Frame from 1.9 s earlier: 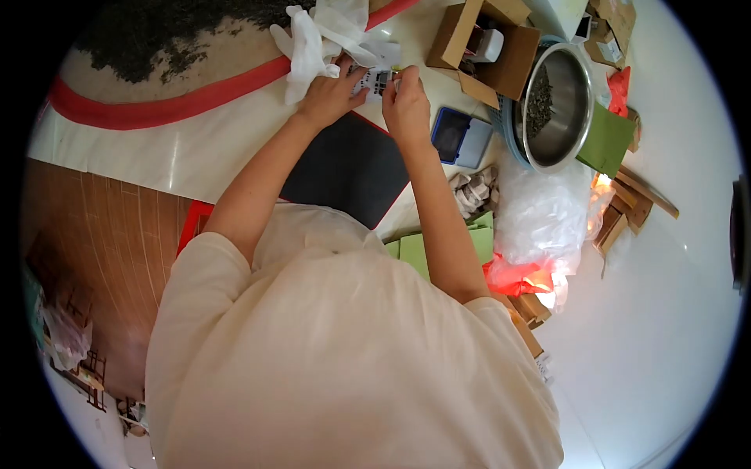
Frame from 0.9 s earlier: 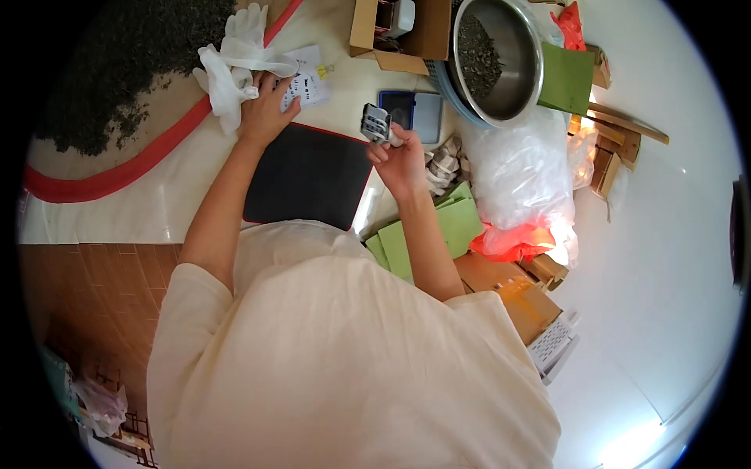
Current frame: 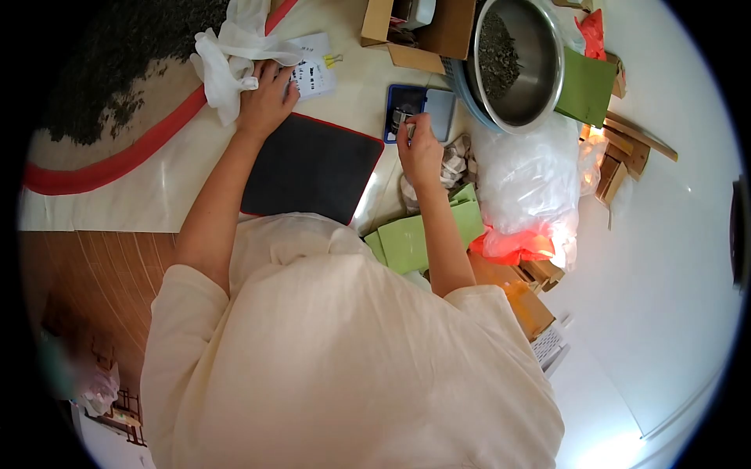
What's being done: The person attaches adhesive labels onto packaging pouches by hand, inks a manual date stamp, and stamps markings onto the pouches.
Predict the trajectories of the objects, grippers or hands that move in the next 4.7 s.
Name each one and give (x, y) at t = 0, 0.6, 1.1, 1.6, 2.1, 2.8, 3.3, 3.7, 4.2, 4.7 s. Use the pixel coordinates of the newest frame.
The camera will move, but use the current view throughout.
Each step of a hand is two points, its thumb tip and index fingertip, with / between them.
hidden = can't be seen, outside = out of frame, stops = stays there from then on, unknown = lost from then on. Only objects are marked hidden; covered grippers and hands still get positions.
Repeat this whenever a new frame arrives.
metal date stamp: (405, 120) (413, 127) (315, 75) (347, 101) (322, 86) stops
small dark ink bottle: hidden hidden hidden hidden hidden outside (360, 205) (342, 192) (370, 179) (367, 171)
black bottle cap: hidden hidden hidden hidden hidden hidden (367, 200) (351, 196) (381, 188) (378, 180)
left hand: (291, 85)/(296, 58) (290, 84)/(292, 61) (290, 85)/(292, 66) (290, 85)/(293, 67) (285, 84)/(284, 64) (285, 81)/(284, 62) (360, 216)/(370, 184) (345, 206)/(351, 187) (365, 189)/(376, 173) (361, 180)/(371, 164)
right hand: (402, 127)/(413, 124) (415, 130)/(425, 127) (314, 80)/(323, 71) (360, 106)/(370, 101) (399, 36)/(402, 37) outside (373, 211)/(387, 208) (369, 215)/(390, 189) (380, 196)/(388, 183) (372, 190)/(383, 175)

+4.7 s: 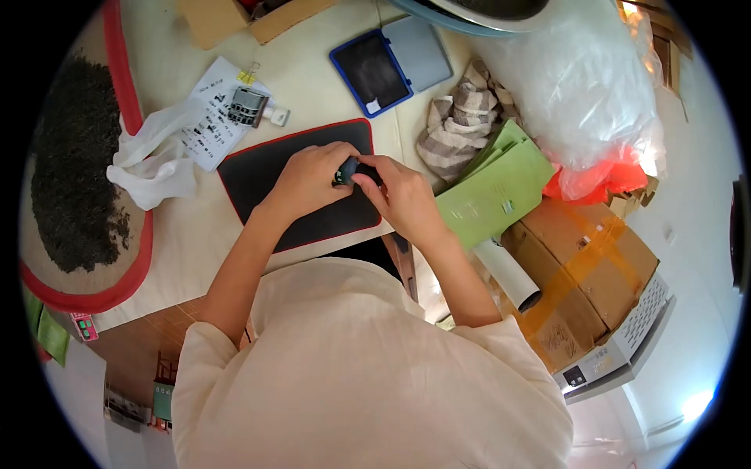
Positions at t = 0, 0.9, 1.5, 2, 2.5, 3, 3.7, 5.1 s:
small dark ink bottle: (346, 171) (325, 161) (402, 110) (387, 108) (376, 92) (384, 114) stops
black bottle cap: (368, 174) (307, 101) stops
left hand: (348, 182)/(351, 159) (345, 172)/(324, 135) (359, 147)/(364, 121) stops
right hand: (360, 193)/(366, 168) (355, 130)/(342, 130) (393, 118)/(410, 97) (378, 117)/(399, 98) (367, 102)/(387, 82) (375, 123)/(394, 103) stops

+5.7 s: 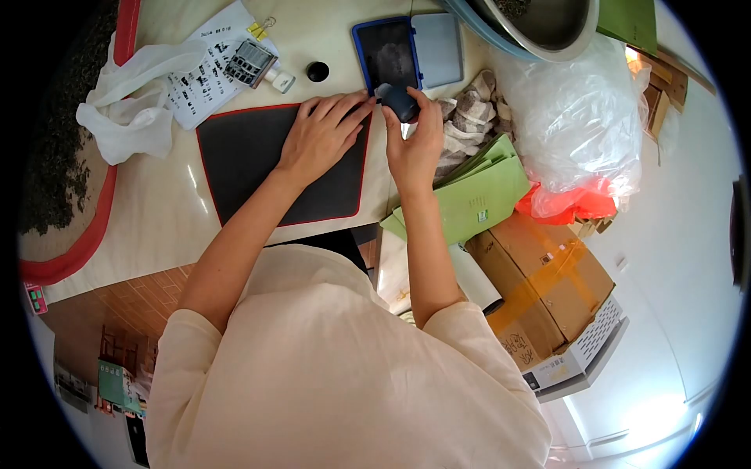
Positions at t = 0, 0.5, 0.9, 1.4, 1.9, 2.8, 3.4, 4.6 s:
small dark ink bottle: (398, 102) (387, 138) (252, 130) (286, 140) (296, 134) (305, 144) (301, 143) hidden
black bottle cap: (317, 72) (317, 72) (317, 72) (323, 142) (339, 129) (332, 143) (327, 144) hidden
right hand: (388, 109)/(409, 93) (405, 128)/(362, 127) (324, 96)/(337, 62) (317, 158)/(319, 125) (338, 148)/(347, 117) (339, 166)/(335, 127) (320, 159)/(331, 131) unknown

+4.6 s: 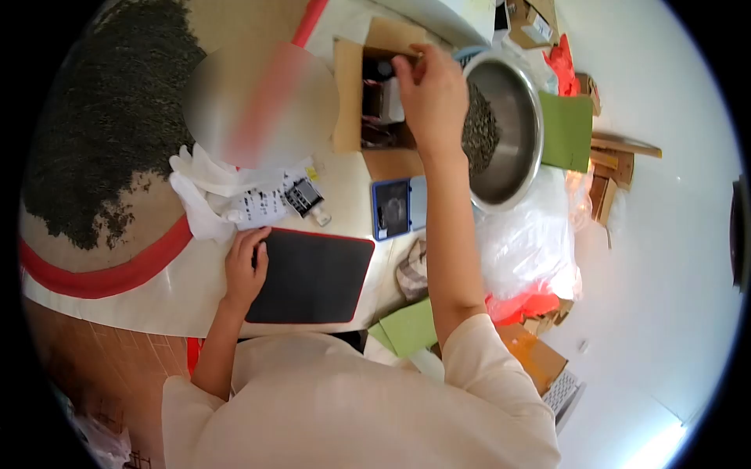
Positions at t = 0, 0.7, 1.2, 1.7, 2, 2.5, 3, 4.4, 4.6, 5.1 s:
blue ink pad with hinged lid: (405, 206) (403, 204) (432, 243) (408, 247) (399, 253) (396, 255) (406, 261) (483, 298) (493, 298) (502, 299)
left hand: (261, 244)/(264, 230) (335, 252)/(338, 244) (375, 238)/(374, 229) (410, 296)/(401, 271) (414, 314)/(405, 288) (402, 320)/(393, 295) (419, 337)/(411, 312) (421, 318)/(423, 297) (428, 328)/(432, 302) (433, 342)/(432, 305)
right hand: (404, 64)/(416, 61) (437, 206)/(445, 202) (461, 262)/(468, 252) (432, 262)/(426, 249) (424, 266)/(416, 251) (438, 288)/(425, 272) (446, 297)/(437, 281) (521, 350)/(528, 329) (526, 350)/(531, 329) (529, 354)/(539, 335)

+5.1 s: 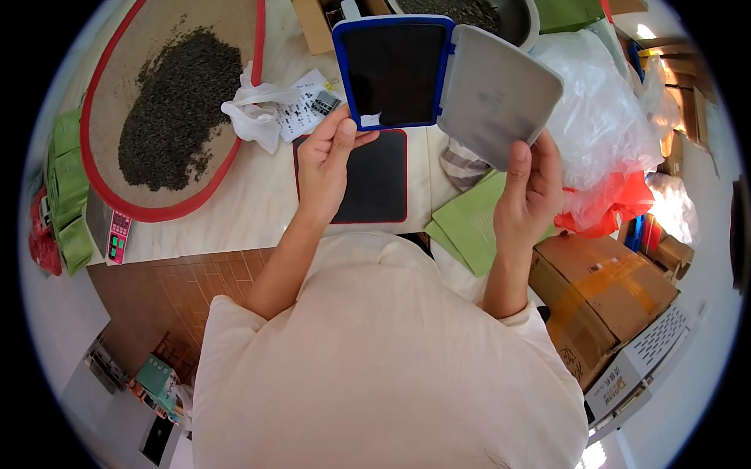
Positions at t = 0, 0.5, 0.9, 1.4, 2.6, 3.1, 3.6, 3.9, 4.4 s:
blue ink pad with hinged lid: (445, 82) (445, 91) (434, 125) (382, 141) (414, 98) (438, 93) stops
green packaging pouch with label: (507, 210) (507, 210) (507, 210) (507, 210) (507, 210) (505, 219) (487, 218) (298, 198) (303, 184)
left hand: (347, 121)/(358, 101) (350, 122)/(363, 105) (370, 149)/(387, 147) (343, 156)/(344, 144) (380, 129)/(380, 122) (468, 203)/(468, 183) (440, 217)/(437, 207) (244, 197)/(247, 191) (252, 198)/(257, 194)
right hand: (518, 145)/(526, 118) (515, 142)/(524, 120) (494, 130)/(491, 119) (415, 158)/(397, 159) (465, 113)/(457, 114) (510, 236)/(531, 248) (522, 243)/(539, 239) (381, 131)/(380, 125) (357, 204)/(352, 199)

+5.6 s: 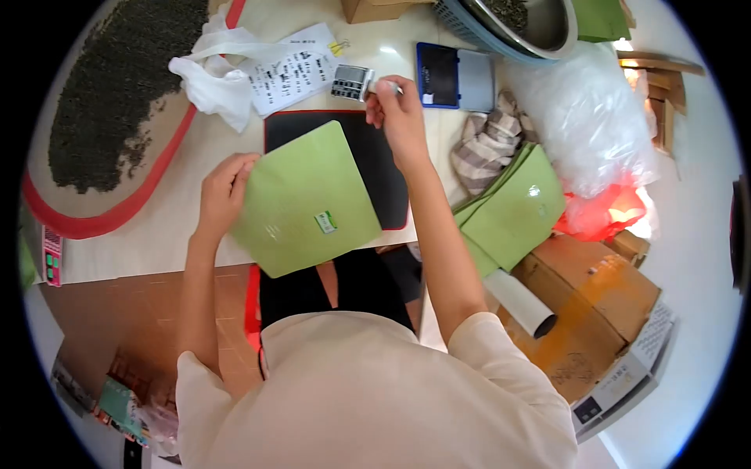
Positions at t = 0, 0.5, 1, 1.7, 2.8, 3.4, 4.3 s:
metal date stamp: (356, 83) (433, 72) (430, 68) (435, 64) (399, 58) (383, 53) (412, 143)
green packaging pouch with label: (305, 199) (309, 170) (311, 164) (311, 164) (307, 165) stops
left hand: (248, 163)/(254, 158) (280, 123)/(288, 114) (280, 122)/(287, 113) (278, 122)/(287, 113) (279, 123)/(286, 111) (280, 123)/(286, 111) (261, 124)/(265, 110)
right hand: (380, 83)/(379, 83) (443, 71)/(454, 68) (437, 74)/(447, 69) (452, 68)/(459, 68) (408, 68)/(416, 61) (393, 63)/(399, 53) (443, 142)/(445, 137)

